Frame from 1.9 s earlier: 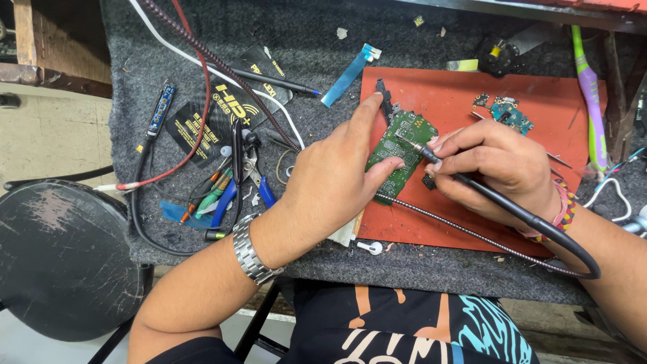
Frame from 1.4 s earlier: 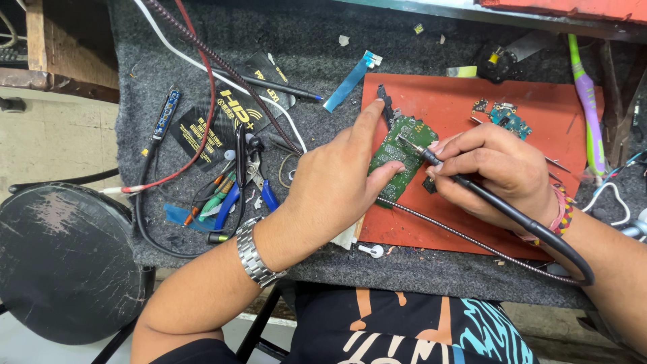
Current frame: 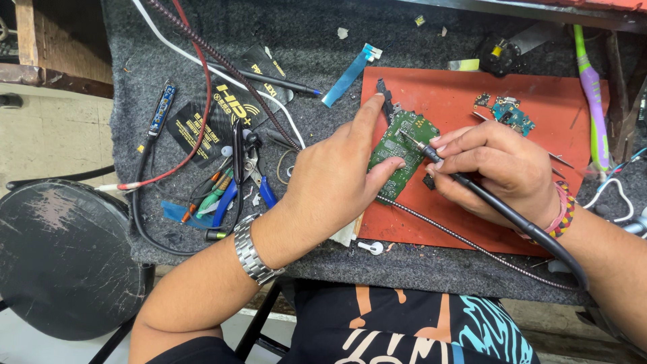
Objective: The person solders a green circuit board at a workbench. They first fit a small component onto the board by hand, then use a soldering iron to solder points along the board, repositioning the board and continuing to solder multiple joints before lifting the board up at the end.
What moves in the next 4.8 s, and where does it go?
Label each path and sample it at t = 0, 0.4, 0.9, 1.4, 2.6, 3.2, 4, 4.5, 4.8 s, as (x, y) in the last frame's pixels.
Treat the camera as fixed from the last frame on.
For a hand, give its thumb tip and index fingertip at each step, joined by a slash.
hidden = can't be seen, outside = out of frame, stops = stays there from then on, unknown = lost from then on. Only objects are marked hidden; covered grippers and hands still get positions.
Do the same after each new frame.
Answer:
green circuit board: (401, 154) (401, 153) (401, 153) (401, 153) (400, 153) (401, 153) (402, 147) (399, 139) (399, 138)
black corded soldering iron: hidden (475, 187) (475, 189) (475, 188) (474, 188) (475, 189) (494, 183) (495, 182) (490, 180)
left hand: (399, 166)/(375, 92) (399, 166)/(375, 91) (399, 166)/(374, 92) (398, 166)/(374, 91) (398, 166)/(374, 91) (398, 166)/(374, 91) (406, 177)/(384, 110) (383, 178)/(383, 116) (381, 175)/(381, 111)

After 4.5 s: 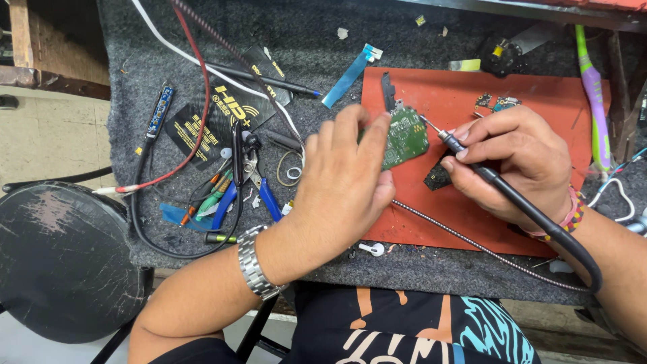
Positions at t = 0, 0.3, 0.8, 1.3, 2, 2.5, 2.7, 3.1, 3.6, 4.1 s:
right hand: (448, 163)/(467, 154) (447, 163)/(459, 158) (443, 165)/(453, 161) stops

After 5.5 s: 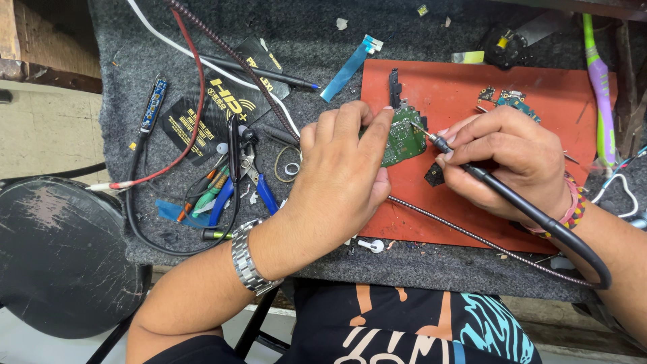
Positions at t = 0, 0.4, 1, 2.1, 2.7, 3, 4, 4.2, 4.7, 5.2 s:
black corded soldering iron: (490, 181) (490, 182) (491, 183) (490, 180) (491, 181) (500, 179) (501, 169) (500, 169) (498, 168) (491, 177)
left hand: (379, 177)/(387, 109) (380, 177)/(388, 110) (380, 177)/(387, 109) (380, 176)/(387, 109) (380, 176)/(388, 110) (385, 176)/(405, 112) (369, 162)/(392, 100) (371, 161)/(395, 107) (368, 154)/(394, 107) (364, 127)/(367, 82)
right hand: (443, 162)/(453, 160) (443, 166)/(454, 162) (442, 165)/(456, 163) (442, 163)/(453, 159) (442, 163)/(454, 159) (451, 157)/(468, 153) (456, 140)/(474, 133) (454, 142)/(471, 135) (452, 143)/(467, 135) (443, 157)/(457, 148)

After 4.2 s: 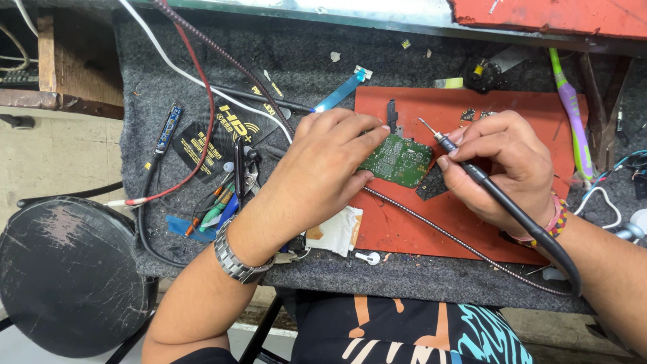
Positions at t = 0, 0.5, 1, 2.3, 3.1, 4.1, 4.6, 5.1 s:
green circuit board: (394, 159) (394, 158) (390, 148) (379, 131) stops
black corded soldering iron: (487, 184) (484, 183) (479, 192) (489, 200) (483, 199) stops
left hand: (367, 179)/(386, 129) (363, 172)/(385, 129) (359, 148)/(360, 107) (383, 188)/(381, 105) (383, 188)/(371, 97) unknown
right hand: (444, 160)/(459, 153) (441, 161)/(454, 154) (434, 174)/(446, 166) (440, 191)/(450, 184) (438, 191)/(440, 182) (437, 191)/(441, 182) stops

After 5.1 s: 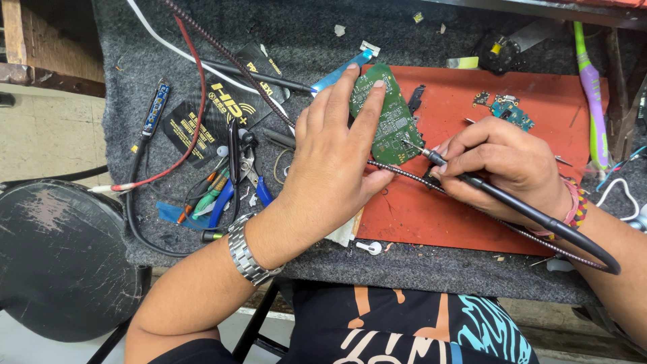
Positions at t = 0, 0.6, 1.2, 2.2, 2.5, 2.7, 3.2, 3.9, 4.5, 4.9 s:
left hand: (389, 179)/(380, 85) (389, 178)/(382, 84) (390, 178)/(382, 85) (390, 176)/(382, 83) (389, 177)/(382, 83) (388, 177)/(381, 83) (390, 177)/(382, 82) (389, 176)/(381, 82) (389, 175)/(382, 77) (401, 191)/(388, 83)
right hand: (441, 179)/(449, 171) (441, 178)/(449, 170) (441, 178)/(449, 170) (444, 175)/(455, 170) (444, 176)/(455, 171) (444, 178)/(456, 171) (444, 177)/(454, 170) (442, 173)/(456, 167) (445, 166)/(458, 163) (443, 165)/(457, 161)

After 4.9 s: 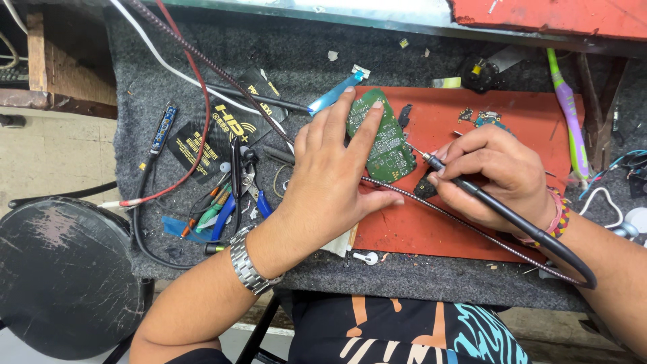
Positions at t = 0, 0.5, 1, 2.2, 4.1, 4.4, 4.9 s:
green circuit board: (381, 138) (380, 136) (380, 137) (370, 124) stops
left hand: (396, 204)/(379, 105) (392, 186)/(371, 105) (391, 194)/(370, 103) (384, 175)/(355, 91) stops

